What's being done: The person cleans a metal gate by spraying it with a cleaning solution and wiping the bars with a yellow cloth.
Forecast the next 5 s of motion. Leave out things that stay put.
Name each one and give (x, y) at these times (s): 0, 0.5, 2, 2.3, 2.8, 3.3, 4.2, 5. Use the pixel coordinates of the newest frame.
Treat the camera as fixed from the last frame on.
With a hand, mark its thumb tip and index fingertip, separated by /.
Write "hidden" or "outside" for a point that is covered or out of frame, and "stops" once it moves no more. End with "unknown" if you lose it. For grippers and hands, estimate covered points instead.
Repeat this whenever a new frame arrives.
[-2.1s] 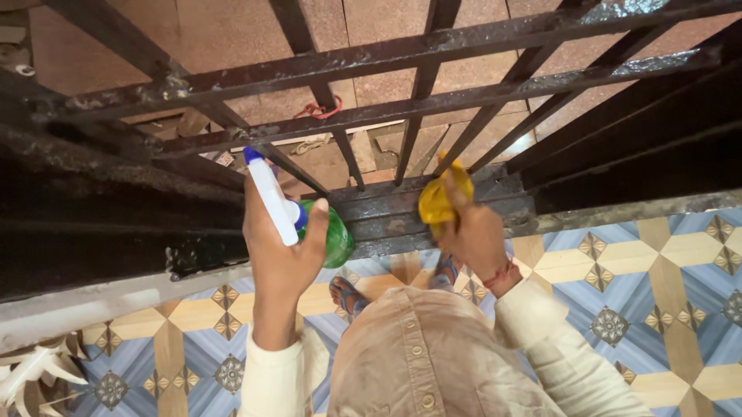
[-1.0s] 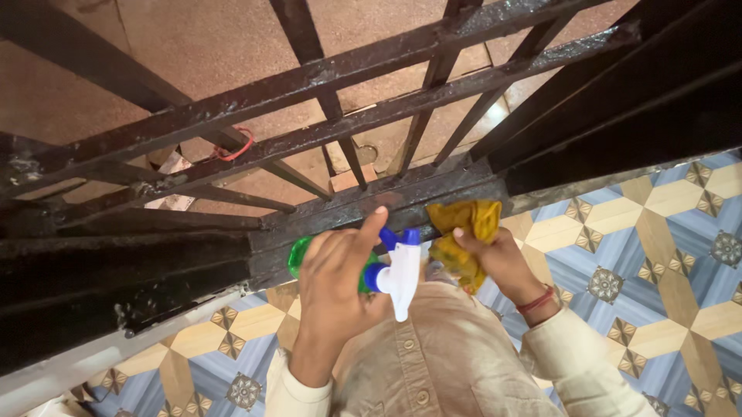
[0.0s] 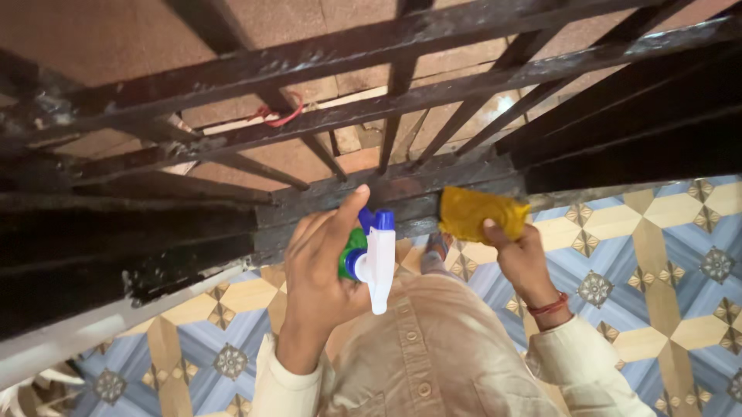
green spray bottle with white and blue nozzle: (358, 262) (361, 257) (380, 251) (366, 264) (335, 295) (345, 304) (362, 306) (371, 306)
yellow cloth: (480, 214) (534, 187) (473, 180) (473, 184) (443, 203) (447, 205) (418, 210) (445, 187)
left hand: (382, 248)/(361, 188) (382, 247)/(365, 184) (388, 254)/(389, 184) (383, 255)/(369, 195) (356, 270)/(331, 226) (364, 292)/(344, 239) (372, 297)/(360, 248) (379, 300)/(371, 250)
right hand: (482, 224)/(472, 222) (521, 205)/(534, 178) (461, 214)/(471, 209) (475, 223)/(480, 221) (430, 244)/(426, 219) (452, 192)/(446, 177) (436, 207)/(437, 199) (415, 220)/(431, 178)

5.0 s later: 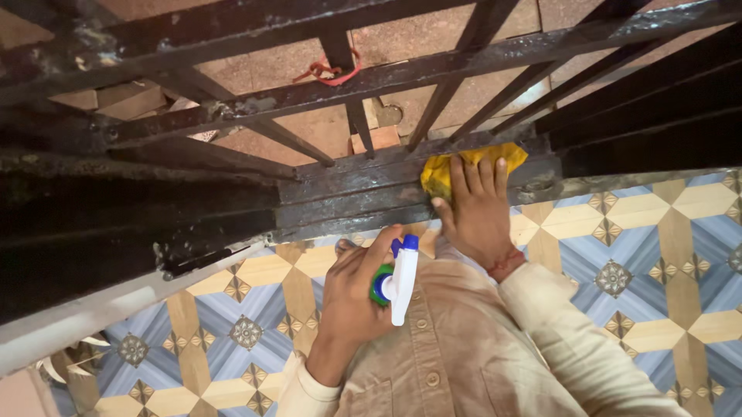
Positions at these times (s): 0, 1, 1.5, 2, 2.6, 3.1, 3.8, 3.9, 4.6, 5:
green spray bottle with white and blue nozzle: (391, 284) (360, 282) (372, 247) (315, 232) (288, 193) (316, 183) (325, 191) (326, 194) (331, 226) (327, 203)
yellow cloth: (467, 166) (336, 176) (393, 170) (450, 162) (456, 160) (431, 220) (452, 87) (463, 94) (447, 95) (434, 115)
left hand: (399, 278)/(393, 226) (377, 275)/(354, 226) (382, 247)/(368, 191) (338, 203)/(292, 159) (310, 169)/(249, 120) (329, 155)/(288, 111) (343, 177)/(285, 131) (347, 181)/(291, 133) (348, 195)/(296, 157) (345, 185)/(292, 139)
right hand: (434, 200)/(453, 156) (339, 213)/(315, 177) (397, 227)/(375, 188) (460, 194)/(437, 160) (424, 183)/(428, 142) (449, 190)/(428, 193) (433, 97)/(454, 35) (425, 72)/(448, 34) (395, 98)/(420, 51) (396, 115)/(422, 75)

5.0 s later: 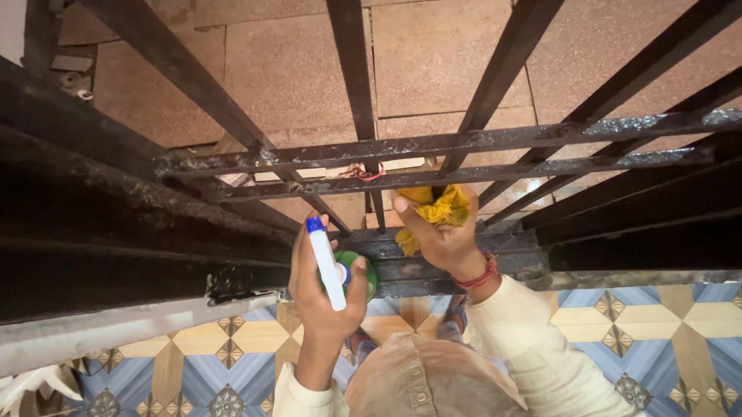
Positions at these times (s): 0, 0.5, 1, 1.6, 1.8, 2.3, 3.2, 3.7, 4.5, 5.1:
yellow cloth: (435, 211) (435, 209) (423, 221) (417, 223) (418, 221) (431, 204) (430, 226) (418, 283) (381, 207) (376, 209)
right hand: (404, 206)/(427, 180) (400, 209)/(411, 199) (395, 220)/(409, 218) (394, 218)/(407, 221) (395, 210)/(409, 217) (389, 192)/(412, 186) (427, 232)/(428, 225) (431, 286)/(416, 274) (375, 197)/(384, 163) (377, 208)/(380, 183)

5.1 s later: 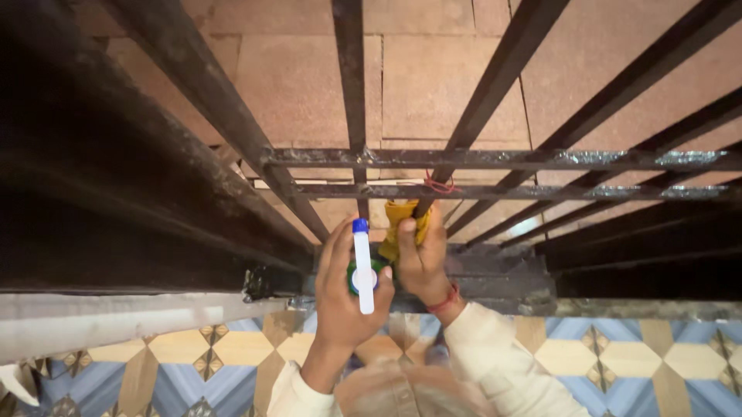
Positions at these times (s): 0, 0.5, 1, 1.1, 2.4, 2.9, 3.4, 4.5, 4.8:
green spray bottle with white and blue nozzle: (364, 275) (365, 270) (366, 290) (369, 300) (357, 370) (348, 370) (352, 363) (347, 349) (341, 357)
yellow cloth: (403, 222) (399, 239) (425, 272) (428, 270) (395, 294) (357, 260) (365, 235) (372, 254) (390, 283)
left hand: (383, 269)/(351, 223) (385, 265)/(358, 217) (387, 280)/(363, 231) (387, 288)/(362, 240) (378, 352)/(350, 313) (370, 351)/(342, 309) (374, 341)/(342, 309) (369, 332)/(337, 298) (364, 334)/(332, 301)
right hand: (407, 221)/(407, 199) (400, 235)/(399, 224) (444, 268)/(433, 249) (442, 278)/(437, 247) (435, 287)/(409, 263) (355, 289)/(349, 261) (359, 241)/(351, 220) (365, 262)/(365, 231) (421, 278)/(405, 247)

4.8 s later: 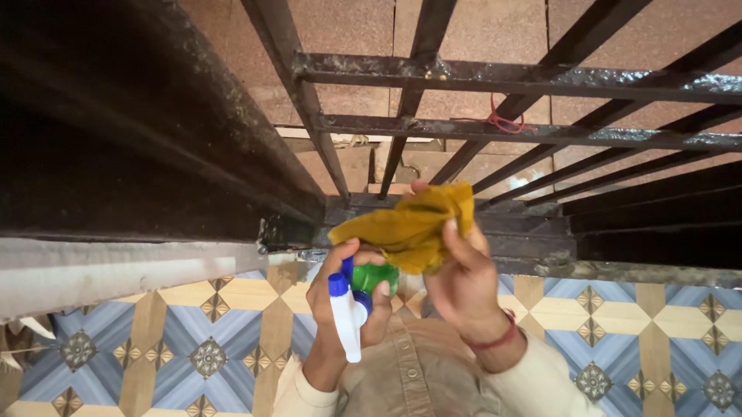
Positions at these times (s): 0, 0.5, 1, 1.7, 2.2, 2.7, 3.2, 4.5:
yellow cloth: (414, 227) (420, 240) (441, 231) (383, 175) (394, 185) (418, 221) (433, 203) (404, 212)
right hand: (450, 223)/(432, 191) (453, 246)/(430, 212) (466, 249)/(459, 215) (371, 214)/(382, 169) (399, 220)/(375, 191) (436, 224)/(418, 203) (455, 219)/(456, 168) (417, 213)/(402, 204)

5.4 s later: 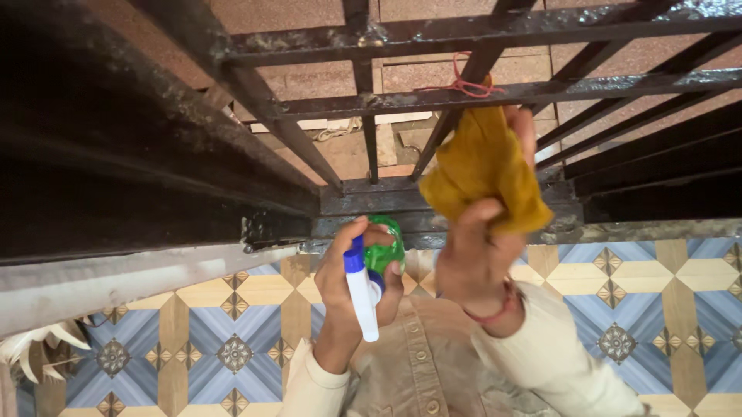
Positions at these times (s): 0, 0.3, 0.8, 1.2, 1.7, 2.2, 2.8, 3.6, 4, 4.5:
green spray bottle with white and blue nozzle: (372, 276) (368, 277) (360, 279) (355, 281) (356, 285) (365, 280) (373, 279) (375, 278) (375, 279) (362, 282)
yellow cloth: (485, 171) (443, 146) (415, 176) (442, 243) (404, 200) (404, 195) (446, 257) (451, 242) (469, 279) (432, 201)
left hand: (395, 257)/(360, 220) (393, 260)/(356, 222) (382, 263)/(346, 226) (379, 262)/(343, 227) (371, 284)/(349, 232) (377, 289)/(365, 236) (386, 284)/(376, 234) (385, 283)/(378, 232) (387, 283)/(378, 233) (375, 284)/(364, 236)
right hand: (460, 193)/(470, 137) (430, 134)/(420, 118) (418, 176)/(411, 156) (480, 226)/(450, 217) (395, 226)/(382, 186) (383, 227)/(382, 208) (447, 246)/(438, 231) (479, 238)/(472, 236) (493, 237)/(468, 237) (444, 225)/(436, 196)

